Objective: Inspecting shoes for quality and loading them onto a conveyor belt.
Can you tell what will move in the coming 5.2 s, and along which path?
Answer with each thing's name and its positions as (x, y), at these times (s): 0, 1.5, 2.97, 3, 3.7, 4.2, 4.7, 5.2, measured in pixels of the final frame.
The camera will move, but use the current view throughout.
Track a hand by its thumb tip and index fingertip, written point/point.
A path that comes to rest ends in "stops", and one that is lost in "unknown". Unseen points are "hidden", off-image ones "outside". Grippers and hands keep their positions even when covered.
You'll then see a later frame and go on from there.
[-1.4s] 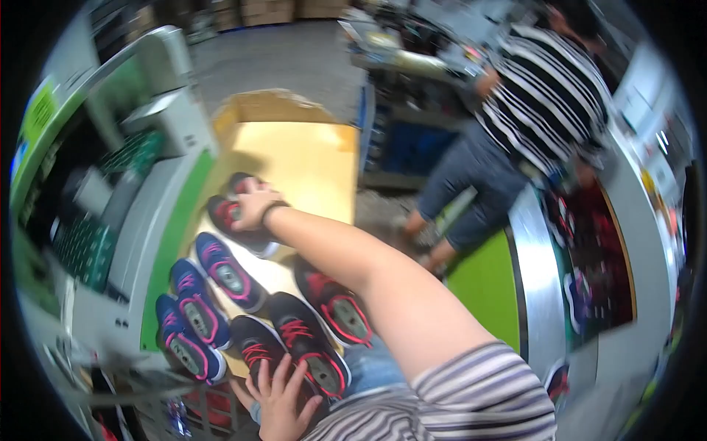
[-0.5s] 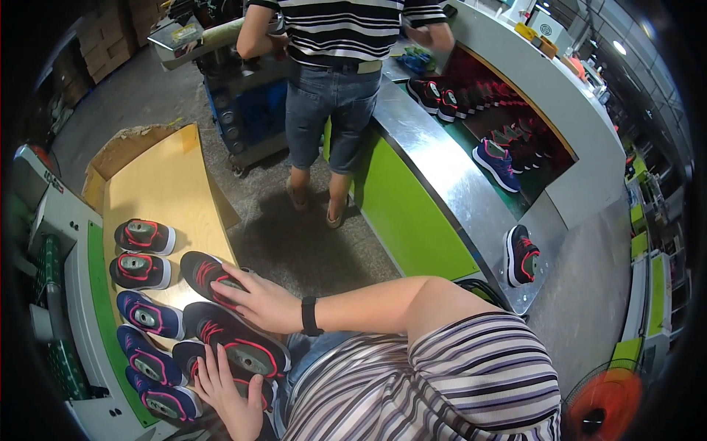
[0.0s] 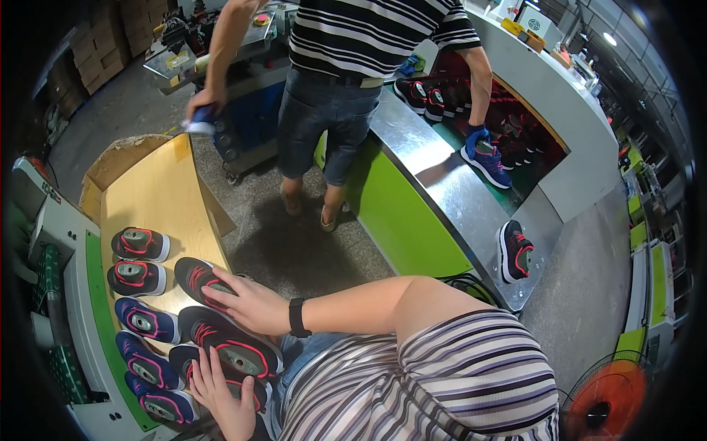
navy sneaker with pink laces: hidden hidden hidden hidden hidden (81, 292) (126, 344) (146, 324)
left hand: (252, 382)/(210, 353) (144, 406)/(128, 394) unknown
right hand: (228, 310)/(207, 289) (153, 275)/(124, 261) (74, 307)/(66, 291) (92, 326)/(82, 314) (141, 274)/(129, 272) (108, 266)/(90, 265) (153, 332)/(125, 306) (211, 314)/(186, 293)

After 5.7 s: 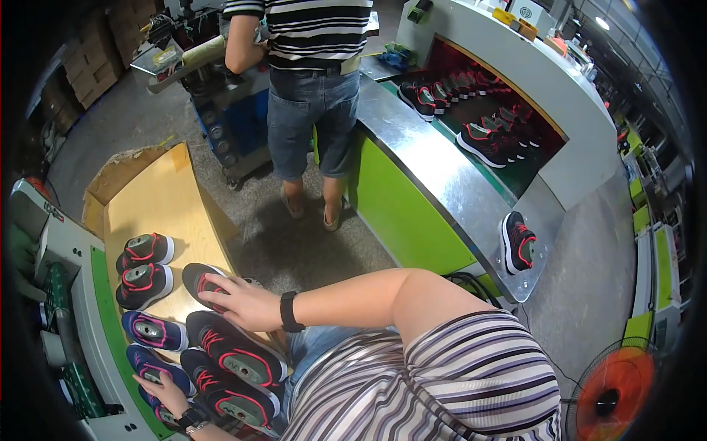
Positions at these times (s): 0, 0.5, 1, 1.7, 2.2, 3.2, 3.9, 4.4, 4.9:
navy sneaker with pink laces: (155, 331) (155, 331) (155, 331) (155, 331) (155, 331) (150, 331) (119, 384) (134, 384) (141, 379)
navy sneaker with pink laces: hidden hidden hidden hidden hidden hidden (137, 220) (142, 202) (168, 164)
black sneaker with red laces: hidden (255, 83) (255, 83) (154, 216) (165, 213) (186, 241) (188, 238) (195, 238) (195, 238)
left hand: (156, 374)/(131, 374) (159, 376)/(133, 376) (170, 364)/(139, 368) (179, 381)/(147, 383) (172, 372)/(142, 375) (162, 318)/(132, 335) (127, 389)/(101, 389) (150, 390)/(121, 391) (160, 387)/(129, 390)
right hand: (225, 316)/(201, 296) (225, 314)/(203, 295) (239, 304)/(211, 286) (162, 187)/(184, 189) (192, 220)/(181, 188) (210, 246)/(203, 209) (211, 242)/(205, 207) (143, 208)/(131, 204) (162, 179)/(159, 143)

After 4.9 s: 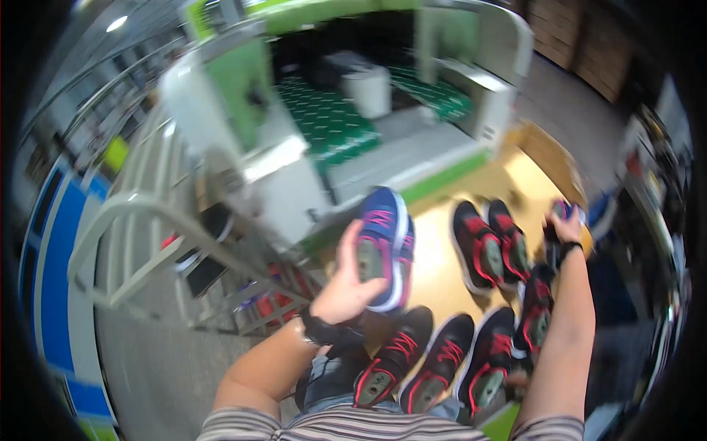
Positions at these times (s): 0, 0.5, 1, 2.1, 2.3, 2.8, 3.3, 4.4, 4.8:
navy sneaker with pink laces: (380, 247) (355, 232) (363, 230) hidden outside hidden hidden hidden hidden
navy sneaker with pink laces: (564, 220) (560, 422) outside outside outside hidden hidden hidden hidden
black sneaker with red laces: (476, 247) (476, 247) (476, 247) (476, 247) (476, 247) (476, 247) (476, 247) (343, 99) (332, 103)
black sneaker with red laces: (508, 243) (508, 243) (508, 243) (508, 243) (508, 243) (508, 243) (508, 243) (476, 214) (428, 74)
black sneaker with red laces: hidden hidden hidden (528, 219) (528, 219) (528, 219) (515, 209) (492, 185) (494, 200)
left hand: (381, 281)/(356, 224) (351, 227)/(337, 191) (361, 232)/(349, 192) (479, 389)/(530, 340) (439, 324)/(471, 274) (403, 313)/(417, 258) (466, 279)/(457, 242) (351, 88)/(327, 76) (347, 87)/(307, 76)
right hand: (551, 217)/(577, 201) (554, 433)/(576, 420) outside unknown

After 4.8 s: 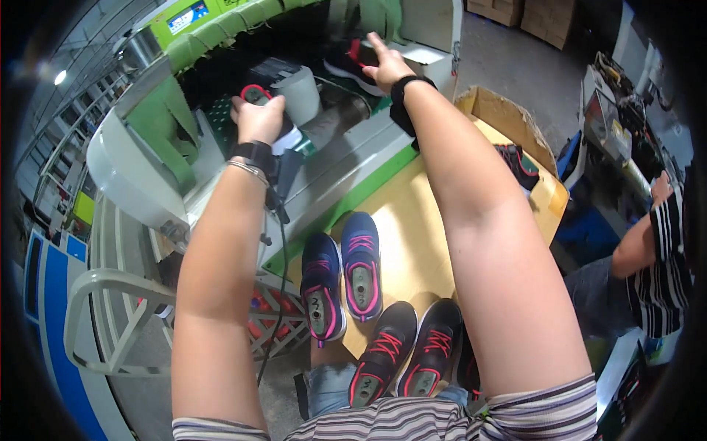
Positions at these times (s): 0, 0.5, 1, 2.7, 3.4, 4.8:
black sneaker with red laces: (356, 64) (366, 76) (366, 76) hidden hidden hidden
black sneaker with red laces: (476, 333) (476, 333) (476, 333) (467, 331) (252, 100) hidden
black sneaker with red laces: (514, 276) (514, 276) (514, 276) (512, 308) (385, 54) hidden
black sneaker with red laces: (458, 180) (463, 195) (422, 243) stops
black sneaker with red laces: (599, 158) (599, 158) (508, 158) (448, 212) stops
black sneaker with red laces: hidden hidden hidden (617, 255) hidden (517, 253)
left hand: (278, 97)/(237, 96) (420, 184)/(373, 135) (440, 254)/(413, 233) (475, 339)/(464, 309) (260, 104)/(238, 109) (354, 371)/(350, 336)
right hand: (365, 72)/(371, 33) (470, 210)/(479, 175) (536, 157)/(541, 171) (516, 322)/(529, 306) (391, 69)/(401, 48) (517, 280)/(537, 261)

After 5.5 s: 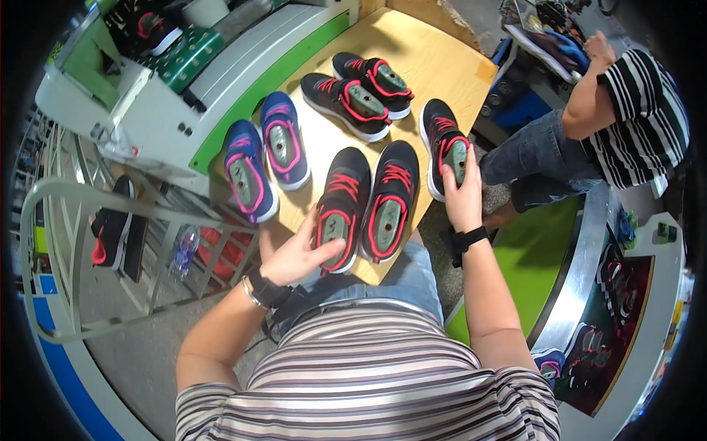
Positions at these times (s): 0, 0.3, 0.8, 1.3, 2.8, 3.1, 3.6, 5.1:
navy sneaker with pink laces: (247, 171) (247, 171) (247, 171) (247, 171) (247, 171) (247, 171) (261, 185) (217, 77)
navy sneaker with pink laces: (284, 140) (284, 140) (284, 140) (284, 140) (284, 140) (284, 140) (295, 137) (539, 408)
black sneaker with red laces: (445, 148) (445, 150) (446, 149) (447, 148) outside outside outside hidden
black sneaker with red laces: hidden (401, 45) (381, 37) (397, 67) (172, 15) (184, 22) (184, 22) hidden
left hand: (342, 241)/(322, 201) (311, 171)/(298, 136) (358, 48)/(342, 30) (399, 58)/(388, 45) (202, 11)/(172, 18) (244, 72)/(212, 43) (267, 184)/(246, 154) (175, 146)/(176, 129)
right hand: (447, 167)/(473, 145) (447, 171)/(473, 152) (446, 181)/(470, 159) (443, 190)/(468, 164) outside (291, 81)/(297, 49) (298, 123)/(324, 101) (508, 409)/(511, 428)

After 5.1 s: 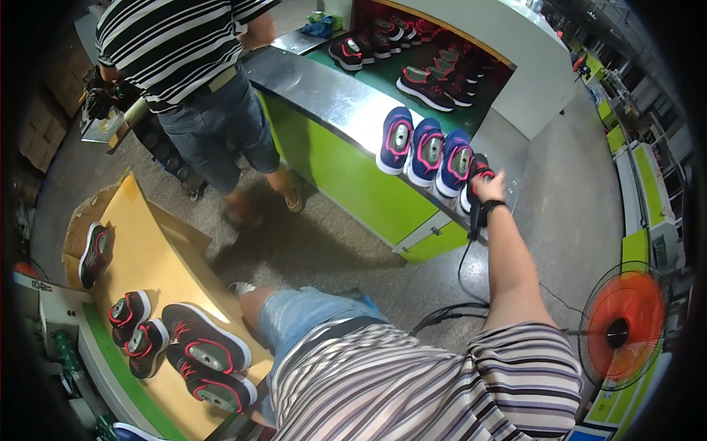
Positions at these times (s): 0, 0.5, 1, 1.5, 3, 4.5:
navy sneaker with pink laces: (133, 433) (134, 385) (218, 283) (465, 134) hidden hidden
black sneaker with red laces: (210, 381) (210, 381) (210, 381) (210, 381) (210, 381) (231, 406)
black sneaker with red laces: (207, 337) (207, 337) (207, 337) (207, 337) (207, 337) (207, 353)
black sneaker with red laces: (475, 182) (516, 145) (512, 157) (512, 157) hidden hidden
left hand: outside (154, 430)/(154, 409) (249, 358)/(172, 309) (322, 332)/(264, 255) (205, 419)/(171, 392) (240, 424)/(214, 420)
right hand: (474, 179)/(501, 170) (513, 150)/(527, 133) (363, 235)/(345, 158) (464, 140)/(490, 127) (420, 154)/(422, 143) (233, 354)/(192, 326)

